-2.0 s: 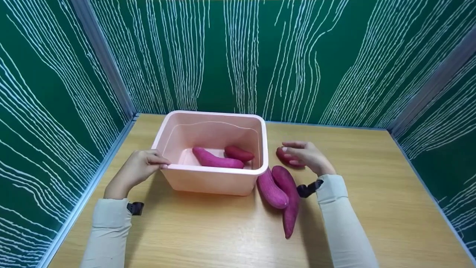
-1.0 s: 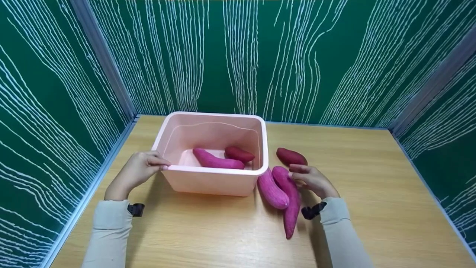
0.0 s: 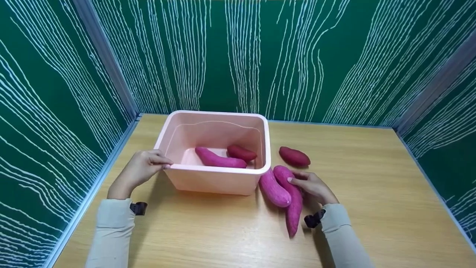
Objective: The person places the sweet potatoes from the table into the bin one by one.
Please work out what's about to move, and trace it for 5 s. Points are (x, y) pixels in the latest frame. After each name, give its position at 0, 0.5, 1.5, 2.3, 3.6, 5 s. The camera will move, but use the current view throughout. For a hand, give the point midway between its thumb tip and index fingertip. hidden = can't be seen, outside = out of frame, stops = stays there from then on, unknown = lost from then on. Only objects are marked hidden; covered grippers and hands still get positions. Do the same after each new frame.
long curved purple sweet potato: (294, 198) (293, 197) (291, 198) (293, 198) (300, 193) (303, 183)
right hand: (298, 174) (297, 173) (297, 174) (297, 174) (305, 170) (309, 160)

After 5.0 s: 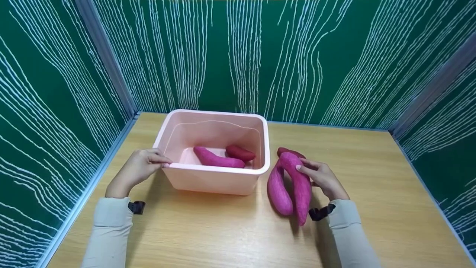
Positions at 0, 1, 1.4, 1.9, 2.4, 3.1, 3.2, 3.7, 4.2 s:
long curved purple sweet potato: (300, 184) (300, 173) (299, 168) (297, 161) (296, 157) (289, 146) (288, 144) (280, 139) (267, 136)
right hand: (307, 161) (306, 150) (306, 145) (303, 138) (301, 135) (295, 123) (293, 122) (285, 117) (273, 113)

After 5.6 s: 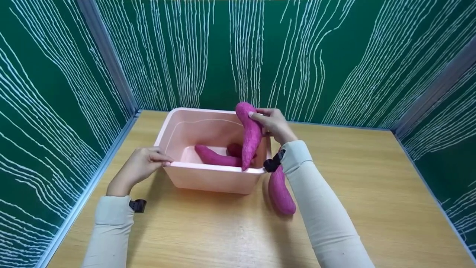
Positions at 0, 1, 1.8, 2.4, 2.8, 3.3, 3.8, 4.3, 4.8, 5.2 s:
long curved purple sweet potato: (251, 132) (250, 133) (247, 133) (233, 157) stops
right hand: (260, 110) (258, 111) (255, 110) (255, 116) (255, 117) (258, 116) (267, 115) (276, 118) (283, 126) (287, 135)

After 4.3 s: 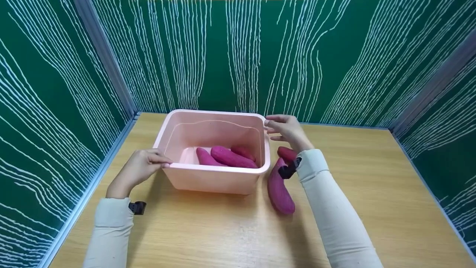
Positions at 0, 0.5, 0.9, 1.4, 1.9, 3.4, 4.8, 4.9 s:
right hand: (275, 118) (281, 126) (286, 135) (290, 146) (293, 158) (291, 177) stops

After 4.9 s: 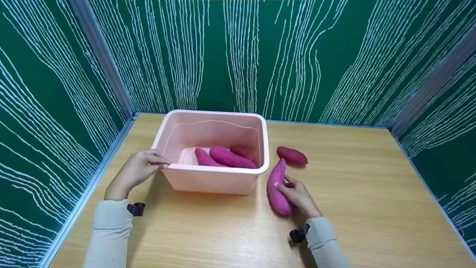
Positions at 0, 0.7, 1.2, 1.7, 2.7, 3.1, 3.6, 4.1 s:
plump purple sweet potato: (277, 189) (279, 189) (280, 187) (279, 183) (284, 161) (286, 152) (283, 141) (271, 134)
right hand: (289, 177) (291, 178) (291, 175) (290, 170) (296, 150) (298, 140) (293, 128) (281, 121)

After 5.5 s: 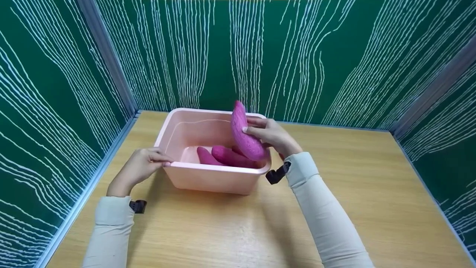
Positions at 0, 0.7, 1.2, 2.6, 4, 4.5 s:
plump purple sweet potato: (245, 134) (241, 138) (241, 137) (230, 155) stops
right hand: (251, 123) (249, 128) (249, 129) (252, 131) (289, 132) (304, 138)

